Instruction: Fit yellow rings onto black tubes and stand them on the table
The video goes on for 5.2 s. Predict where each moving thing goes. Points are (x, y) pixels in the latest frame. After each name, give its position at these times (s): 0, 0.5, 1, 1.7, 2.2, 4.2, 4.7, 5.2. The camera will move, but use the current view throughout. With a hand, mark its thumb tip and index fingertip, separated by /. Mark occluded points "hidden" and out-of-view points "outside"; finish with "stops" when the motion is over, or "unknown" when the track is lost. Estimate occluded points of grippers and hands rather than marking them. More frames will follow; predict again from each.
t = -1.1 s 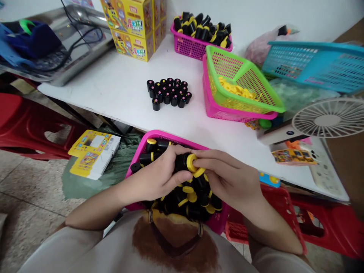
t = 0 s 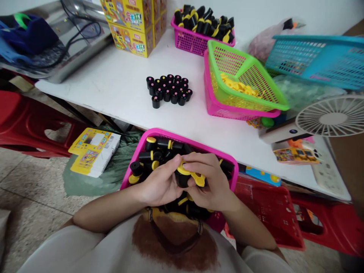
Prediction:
black tube: (182, 178) (186, 182) (189, 187) (187, 196) hidden hidden hidden hidden
yellow ring: (184, 169) (190, 173) (191, 178) (193, 199) hidden hidden hidden hidden
yellow ring: (198, 179) (204, 184) (208, 187) (207, 188) (251, 154) hidden hidden hidden
left hand: (182, 154)/(191, 172) (184, 157)/(190, 162) (187, 167)/(188, 162) (193, 208)/(197, 191) (158, 104)/(145, 83) unknown
right hand: (188, 177)/(182, 167) (188, 181)/(187, 165) (193, 198)/(190, 179) (192, 207)/(186, 175) (242, 159)/(246, 157) unknown

